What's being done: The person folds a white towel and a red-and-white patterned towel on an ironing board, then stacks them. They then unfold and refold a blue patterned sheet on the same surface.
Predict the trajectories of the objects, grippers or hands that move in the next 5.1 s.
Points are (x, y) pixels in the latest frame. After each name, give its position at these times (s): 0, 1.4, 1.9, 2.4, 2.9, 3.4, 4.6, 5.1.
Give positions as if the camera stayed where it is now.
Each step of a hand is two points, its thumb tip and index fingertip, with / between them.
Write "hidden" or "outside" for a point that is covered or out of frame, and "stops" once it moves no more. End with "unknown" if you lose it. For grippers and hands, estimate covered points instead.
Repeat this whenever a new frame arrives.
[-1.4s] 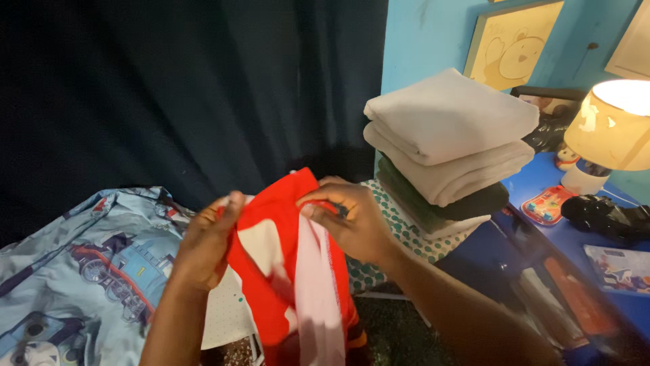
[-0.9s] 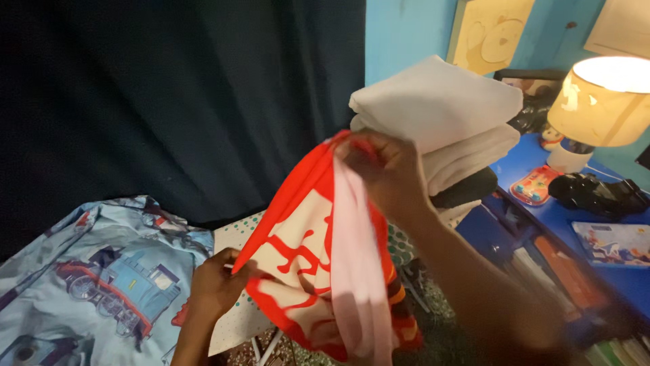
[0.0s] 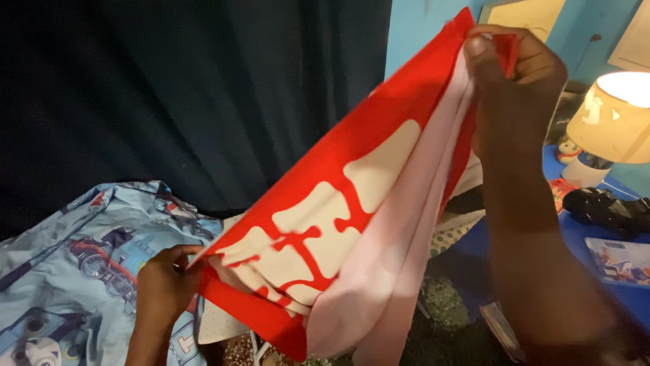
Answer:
red-and-white patterned towel: (350, 219) (383, 226) (300, 240) (290, 273) (302, 284) (301, 276) (301, 288) (302, 292)
left hand: (203, 264)/(200, 247) (154, 270)/(158, 270) (20, 220)/(35, 219) (11, 241)/(26, 234) (306, 195)/(304, 194) (283, 194)/(291, 193) (297, 210)/(303, 210) (303, 217)/(306, 225)
right hand: (472, 38)/(470, 36) (578, 20)/(593, 2) (496, 86)/(494, 81) (436, 121)/(433, 112) (311, 179)/(310, 169) (314, 188)/(306, 174) (312, 196)/(311, 188) (316, 201)/(305, 187)

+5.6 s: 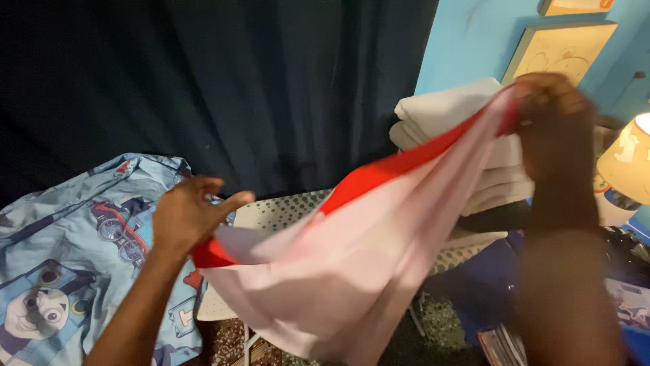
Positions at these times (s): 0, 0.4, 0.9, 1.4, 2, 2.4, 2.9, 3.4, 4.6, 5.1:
red-and-white patterned towel: (361, 254) (382, 232) (388, 230) (380, 232) (389, 247) (345, 237) (300, 239) (297, 238) (293, 237) (279, 246)
left hand: (253, 199)/(215, 186) (217, 216)/(211, 197) (162, 208)/(158, 211) (155, 210)/(172, 203) (187, 251)/(167, 242) (113, 227)/(101, 227) (36, 213)/(38, 211) (34, 213)/(36, 219) (38, 222)/(40, 236) (47, 226)/(47, 243)
right hand: (529, 88)/(520, 93) (611, 70)/(605, 74) (627, 70)/(621, 67) (636, 89)/(631, 86) (635, 93)/(632, 84) (611, 98)/(620, 92) (556, 111)/(555, 110) (560, 107)/(560, 101) (574, 107)/(578, 101) (560, 112)/(562, 105)

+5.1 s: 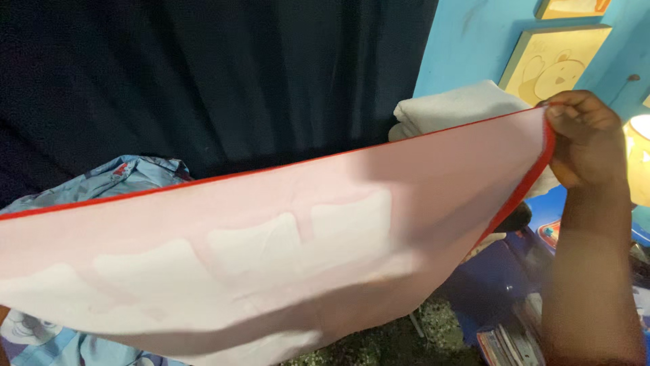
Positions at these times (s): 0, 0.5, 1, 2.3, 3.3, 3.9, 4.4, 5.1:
red-and-white patterned towel: (279, 249) (306, 259) (319, 263) (319, 286) (320, 304) (326, 291) (365, 273) (338, 239)
left hand: (45, 234)/(46, 250) (144, 193)/(145, 203) (290, 191)/(296, 198) (290, 234)/(294, 255) (304, 244)/(310, 246) (326, 239)/(314, 219) (325, 268)/(315, 247) (235, 224)/(228, 217)
right hand: (553, 114)/(555, 107) (427, 123)/(426, 121) (330, 182)/(332, 176) (321, 231)/(320, 222) (311, 249)/(313, 234) (337, 234)/(339, 213) (419, 200)/(418, 172) (471, 172)/(468, 157)

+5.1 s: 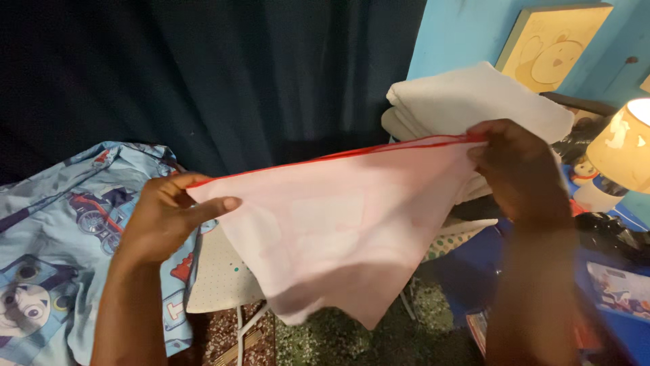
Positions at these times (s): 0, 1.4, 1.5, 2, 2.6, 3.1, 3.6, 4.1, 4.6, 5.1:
red-and-white patterned towel: (335, 224) (316, 251) (316, 244) (322, 255) (315, 255) stops
left hand: (229, 208)/(221, 202) (211, 227)/(212, 240) (208, 218)/(210, 227) (264, 224)/(239, 207) (278, 250)/(259, 232) (278, 248)/(259, 231) (277, 248)/(258, 231) (272, 254)/(256, 241) (269, 287)/(257, 269) (274, 305)/(259, 281)
right hand: (473, 155)/(470, 140) (419, 184)/(410, 173) (414, 179)/(408, 168) (359, 180)/(365, 162) (371, 233)/(382, 234) (368, 231)/(373, 225) (370, 231)/(377, 228) (375, 237)/(378, 229) (380, 256)/(386, 241) (383, 264)/(383, 253)

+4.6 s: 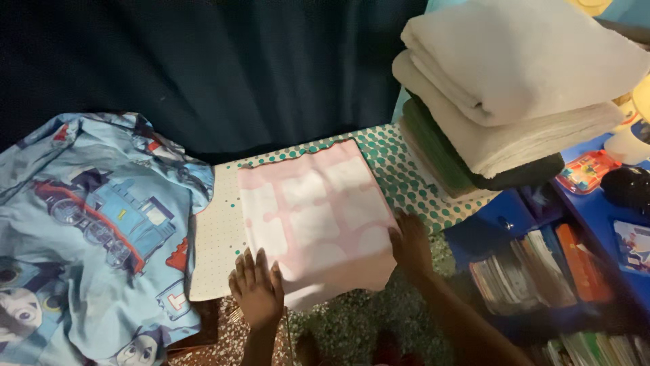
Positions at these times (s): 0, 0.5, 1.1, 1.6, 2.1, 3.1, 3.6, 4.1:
red-and-white patterned towel: (317, 222) (317, 222) (317, 222) (317, 222) (317, 226) (327, 244) (329, 241) (330, 255)
left hand: (275, 269)/(260, 250) (282, 286)/(264, 262) (292, 290)/(244, 276) (275, 296)/(268, 282) (256, 279)/(239, 283) (261, 293)/(263, 296) (268, 293)/(271, 297) (270, 289)/(265, 294)
right hand: (392, 229)/(398, 212) (396, 239)/(396, 226) (389, 243)/(402, 223) (395, 251)/(401, 252) (399, 236)/(414, 233) (400, 254)/(394, 255) (400, 254)/(395, 251) (398, 254)/(397, 250)

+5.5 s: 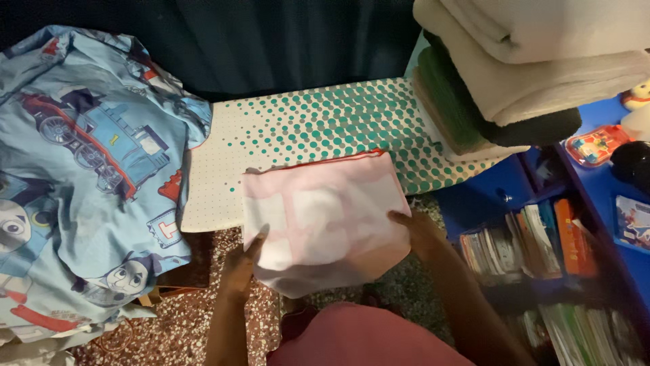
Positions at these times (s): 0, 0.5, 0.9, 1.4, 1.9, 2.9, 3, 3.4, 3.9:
red-and-white patterned towel: (325, 224) (325, 221) (331, 234) (307, 66) (309, 29) (317, 171) (316, 171) (316, 175) (316, 182)
left hand: (262, 235)/(259, 240) (261, 245)/(256, 255) (250, 238)/(247, 233) (183, 62)/(160, 20) (189, 100)/(189, 81) (245, 231)/(248, 241) (243, 234)/(246, 238) (243, 238)/(249, 241) (245, 248)/(249, 249)
right hand: (393, 215)/(389, 213) (394, 219)/(396, 222) (407, 206)/(410, 184) outside (446, 61)/(430, 61) (398, 206)/(398, 210) (400, 207)/(400, 214) (403, 206)/(399, 214) (401, 218)/(404, 227)

